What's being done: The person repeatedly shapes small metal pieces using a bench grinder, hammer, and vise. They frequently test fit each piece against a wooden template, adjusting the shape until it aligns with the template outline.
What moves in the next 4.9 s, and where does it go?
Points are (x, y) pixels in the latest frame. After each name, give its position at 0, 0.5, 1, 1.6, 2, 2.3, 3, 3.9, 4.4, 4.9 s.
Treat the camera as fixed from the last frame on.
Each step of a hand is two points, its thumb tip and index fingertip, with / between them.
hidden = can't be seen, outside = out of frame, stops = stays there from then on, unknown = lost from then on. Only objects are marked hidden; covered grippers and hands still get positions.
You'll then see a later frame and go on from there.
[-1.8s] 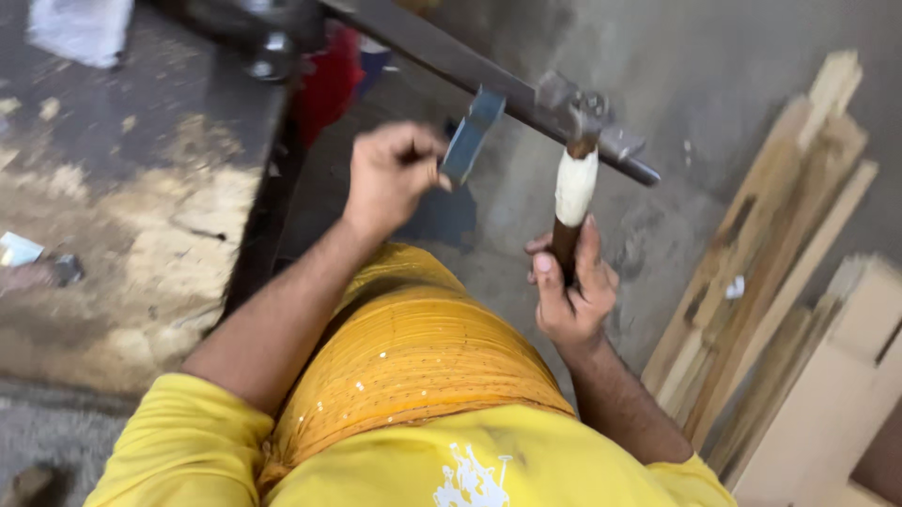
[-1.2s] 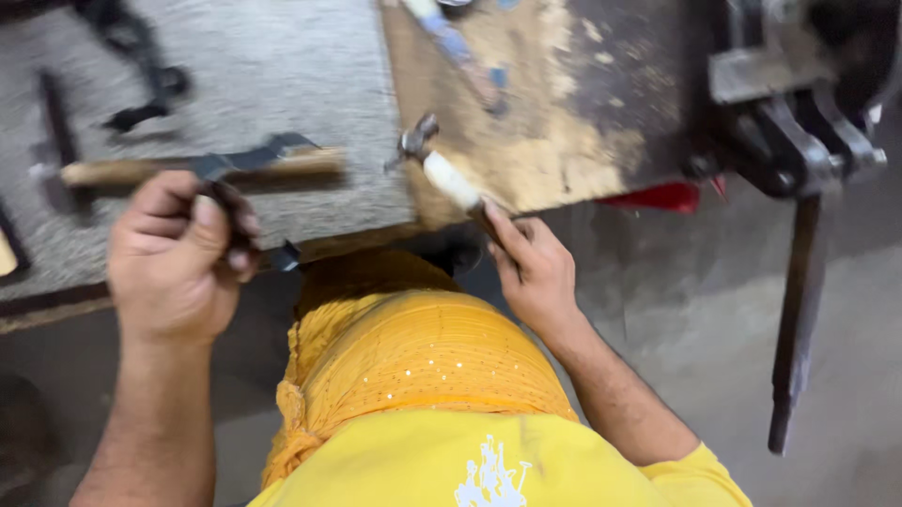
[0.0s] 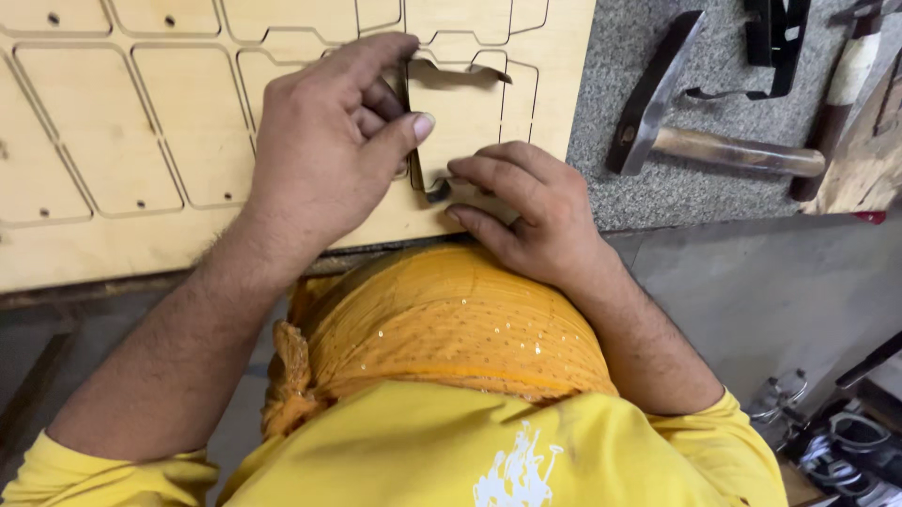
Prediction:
bent steel strip: (410, 96) (415, 83) (414, 83) (411, 81) (411, 75) (413, 78) (422, 80) (615, 128) outside outside
large cross-peen hammer with wooden handle: (708, 149) (708, 149) (708, 149) (708, 149) (708, 149) (708, 149) (708, 149) (708, 149) (688, 152) (685, 192)
left hand: (424, 119)/(412, 39) (425, 110)/(425, 37) (424, 106)/(423, 39) (419, 107)/(392, 31) (418, 110)/(397, 46) (418, 121)/(395, 61) (418, 131)/(401, 82) (579, 197)/(599, 118) (746, 23)/outside outside
right hand: (455, 215)/(457, 168) (450, 206)/(430, 187) (449, 213)/(427, 186) (443, 216)/(427, 191) (445, 215)/(443, 179) (490, 109)/(518, 66) (497, 86)/(510, 59) (692, 114)/(755, 74) (689, 177)/(732, 140) (697, 249)/(717, 221)

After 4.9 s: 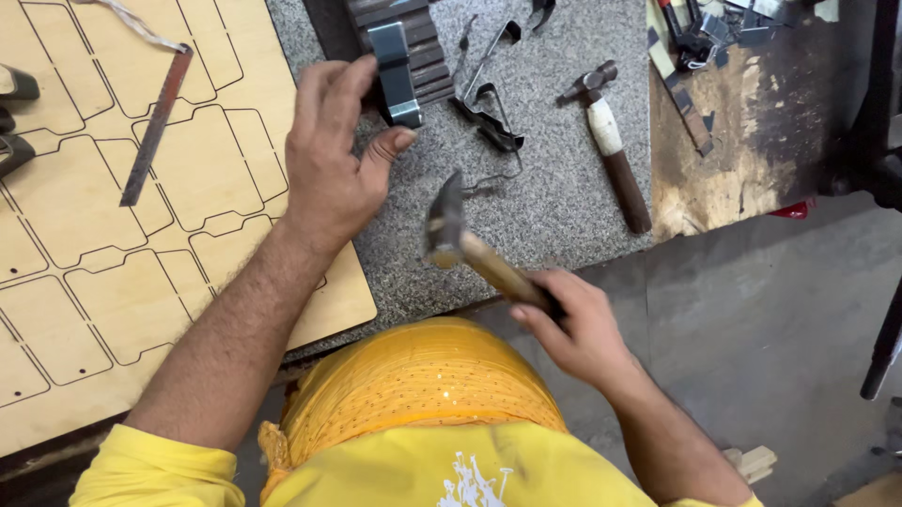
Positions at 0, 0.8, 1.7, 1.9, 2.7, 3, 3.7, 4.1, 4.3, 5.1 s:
bent steel strip: (395, 75) (402, 74) (402, 77) (405, 76) (413, 87) (408, 81) (401, 71) (401, 71) (406, 80) (399, 72)
large cross-peen hammer with wooden handle: (490, 265) (513, 228) (513, 232) (555, 263) (602, 268) (558, 247) (512, 231) (512, 225) (500, 227) (548, 217)
left hand: (420, 129)/(375, 59) (427, 137)/(379, 68) (424, 141)/(381, 71) (424, 142)/(380, 74) (431, 139)/(388, 77) (428, 138)/(387, 75) (426, 136)/(379, 70) (424, 134)/(381, 71) (428, 137)/(387, 76) (418, 128)/(376, 65)
right hand: (518, 311)/(526, 282) (491, 333)/(531, 270) (499, 344)/(536, 283) (498, 352)/(529, 307) (501, 344)/(518, 301) (503, 344)/(552, 289) (492, 345)/(531, 282) (487, 343)/(507, 290) (486, 344)/(524, 280) (505, 340)/(559, 277)

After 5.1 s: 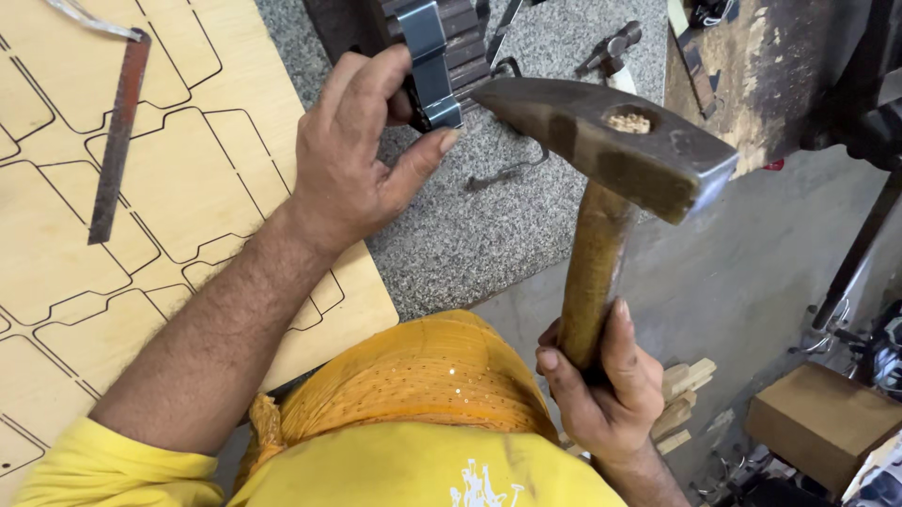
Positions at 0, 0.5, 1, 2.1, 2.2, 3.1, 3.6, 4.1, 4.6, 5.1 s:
bent steel strip: (428, 66) (431, 65) (428, 58) (429, 66) (427, 60) (208, 343) (207, 320) (197, 294) stops
large cross-peen hammer with wooden handle: (602, 228) (599, 244) (551, 227) (558, 218) (573, 205) (430, 238) (437, 249) stops
left hand: (450, 129)/(403, 60) (455, 126)/(410, 53) (450, 128)/(408, 55) (450, 127)/(410, 60) (448, 125)/(407, 57) (157, 321)/(210, 336) (189, 356)/(154, 323) (227, 325)/(174, 260) stops
right hand: (552, 350)/(625, 299) (545, 356)/(620, 310) (531, 348)/(577, 310) (534, 343)/(587, 286) (545, 345)/(606, 289) (427, 319)/(426, 294) (252, 272)/(242, 267) (286, 371)/(264, 346) (288, 349)/(258, 355) (281, 356)/(260, 357)

